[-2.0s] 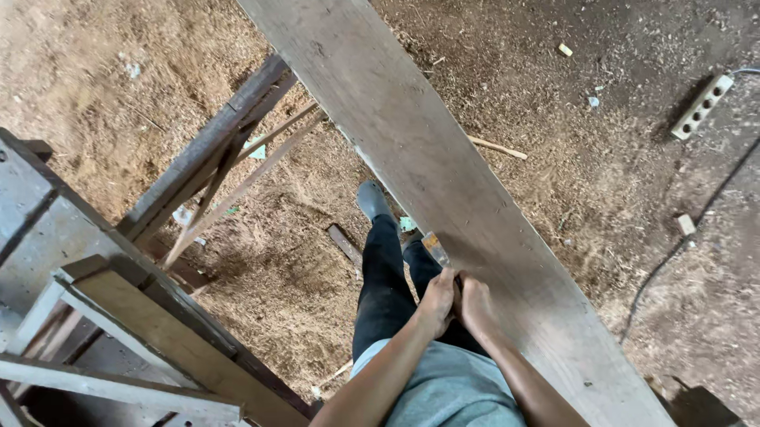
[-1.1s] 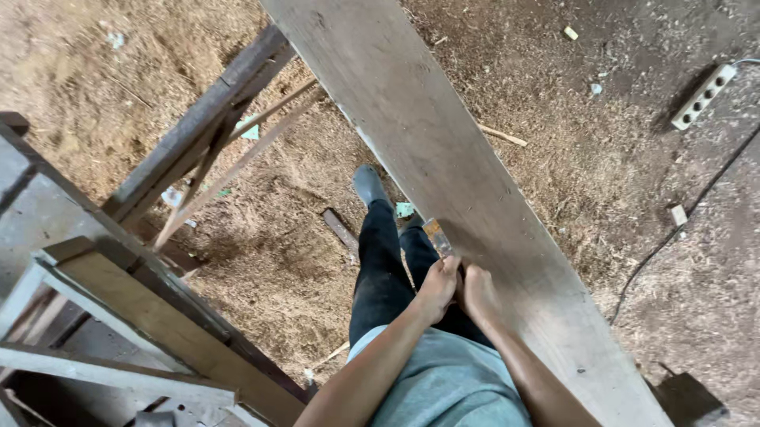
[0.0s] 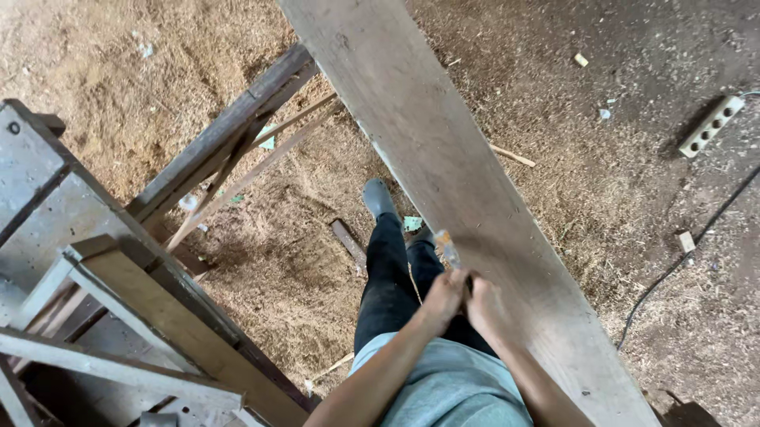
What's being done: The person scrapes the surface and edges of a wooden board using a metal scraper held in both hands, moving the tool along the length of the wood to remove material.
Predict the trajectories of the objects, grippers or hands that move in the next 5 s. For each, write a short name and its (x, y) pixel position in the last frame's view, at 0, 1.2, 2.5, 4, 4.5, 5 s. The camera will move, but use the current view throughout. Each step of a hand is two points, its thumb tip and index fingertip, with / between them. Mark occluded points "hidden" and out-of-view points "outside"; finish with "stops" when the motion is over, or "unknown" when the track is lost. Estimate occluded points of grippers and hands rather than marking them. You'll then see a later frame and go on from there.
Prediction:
rusty metal scraper: (450, 254) (433, 238) (431, 231) (431, 238) (423, 220) (431, 239)
left hand: (465, 265)/(477, 276) (446, 247)/(457, 257) (446, 241)/(452, 251) (446, 241)/(455, 253) (446, 239)/(455, 253) (443, 238)/(450, 248)
right hand: (461, 277)/(463, 276) (444, 260)/(448, 264) (440, 251)/(446, 258) (440, 252)/(443, 255) (442, 253)/(445, 262) (440, 252)/(444, 255)

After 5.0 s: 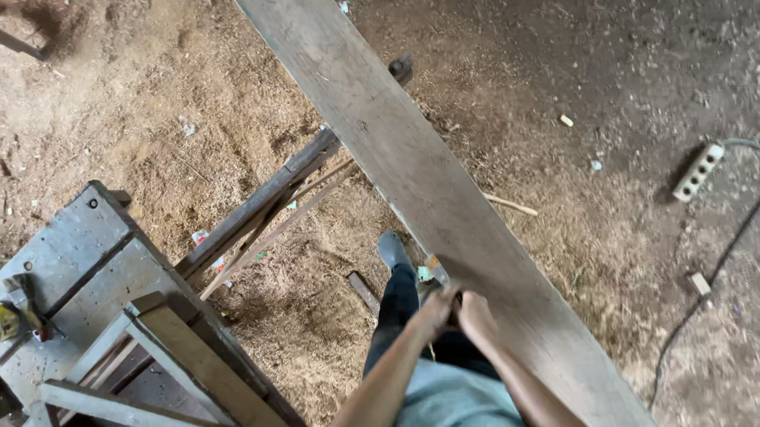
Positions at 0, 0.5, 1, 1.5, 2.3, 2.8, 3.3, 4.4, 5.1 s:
rusty metal scraper: (439, 274) (429, 257) (440, 261) (443, 273) (440, 270) (431, 258) (447, 272) (436, 256) (424, 248)
left hand: (450, 273)/(457, 283) (447, 273)/(459, 285) (457, 276)/(463, 288) (454, 274)/(464, 282) (454, 273)/(460, 283) (451, 280)/(460, 288) (457, 277)/(466, 287) (442, 264)/(455, 272) (433, 262)/(444, 270)
right hand: (448, 286)/(452, 289) (447, 286)/(451, 289) (453, 286)/(454, 290) (451, 289)/(455, 294) (448, 288)/(452, 292) (453, 289)/(458, 292) (457, 285)/(460, 290) (444, 277)/(447, 276) (438, 273)/(441, 275)

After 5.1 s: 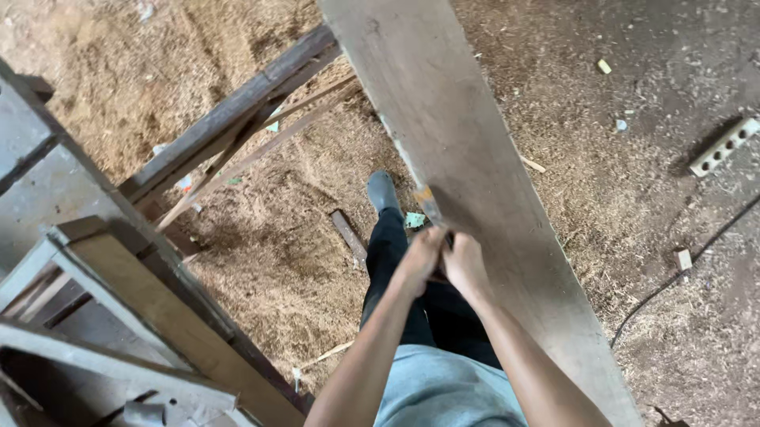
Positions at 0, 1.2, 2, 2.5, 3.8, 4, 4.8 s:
rusty metal scraper: (432, 210) (352, 276) (317, 279) (313, 268) (302, 243) (310, 247) (323, 239)
left hand: (442, 228)/(452, 238) (368, 291)/(366, 314) (299, 287)/(291, 290) (290, 273)/(278, 271) (279, 245)/(270, 244) (291, 242)/(282, 240) (302, 237)/(295, 233)
right hand: (444, 241)/(447, 243) (354, 308)/(343, 299) (296, 274)/(295, 272) (281, 256)/(288, 256) (274, 240)/(281, 238) (291, 245)/(298, 244) (301, 236)/(308, 236)

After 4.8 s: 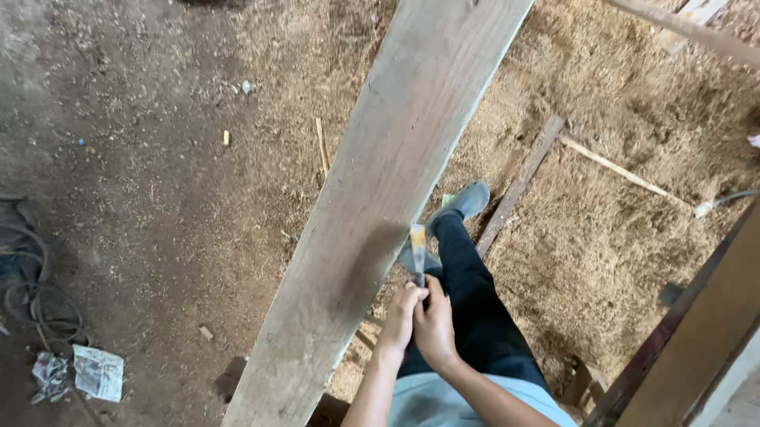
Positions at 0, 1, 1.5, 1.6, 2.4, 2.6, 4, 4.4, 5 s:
rusty metal scraper: (418, 255) (411, 245) (408, 259) (404, 242) (406, 245) (408, 233) (423, 140) (427, 125) (428, 67)
left hand: (420, 289)/(424, 293) (411, 279)/(419, 283) (406, 277)/(416, 278) (404, 277)/(414, 277) (402, 268)/(412, 267) (403, 271)/(416, 271) (402, 180)/(421, 184) (413, 173)/(423, 182) (415, 104)/(427, 118)
right hand: (415, 294)/(415, 281) (409, 284)/(411, 270) (404, 287)/(405, 270) (403, 284)/(406, 269) (403, 278)/(404, 266) (405, 279)/(407, 271) (412, 180)/(410, 172) (412, 173)/(409, 163) (416, 104)/(408, 103)

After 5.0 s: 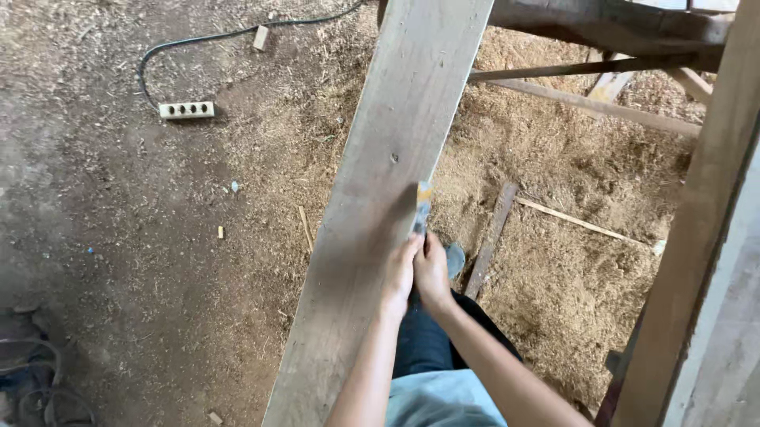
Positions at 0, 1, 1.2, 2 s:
rusty metal scraper: (422, 210) (422, 175) (427, 165) (411, 196)
left hand: (414, 241)/(426, 247) (418, 200)/(430, 207) (419, 196)/(431, 207) (412, 225)/(427, 232)
right hand: (415, 241)/(409, 239) (422, 201)/(418, 194) (420, 200)/(414, 202) (410, 226)/(406, 233)

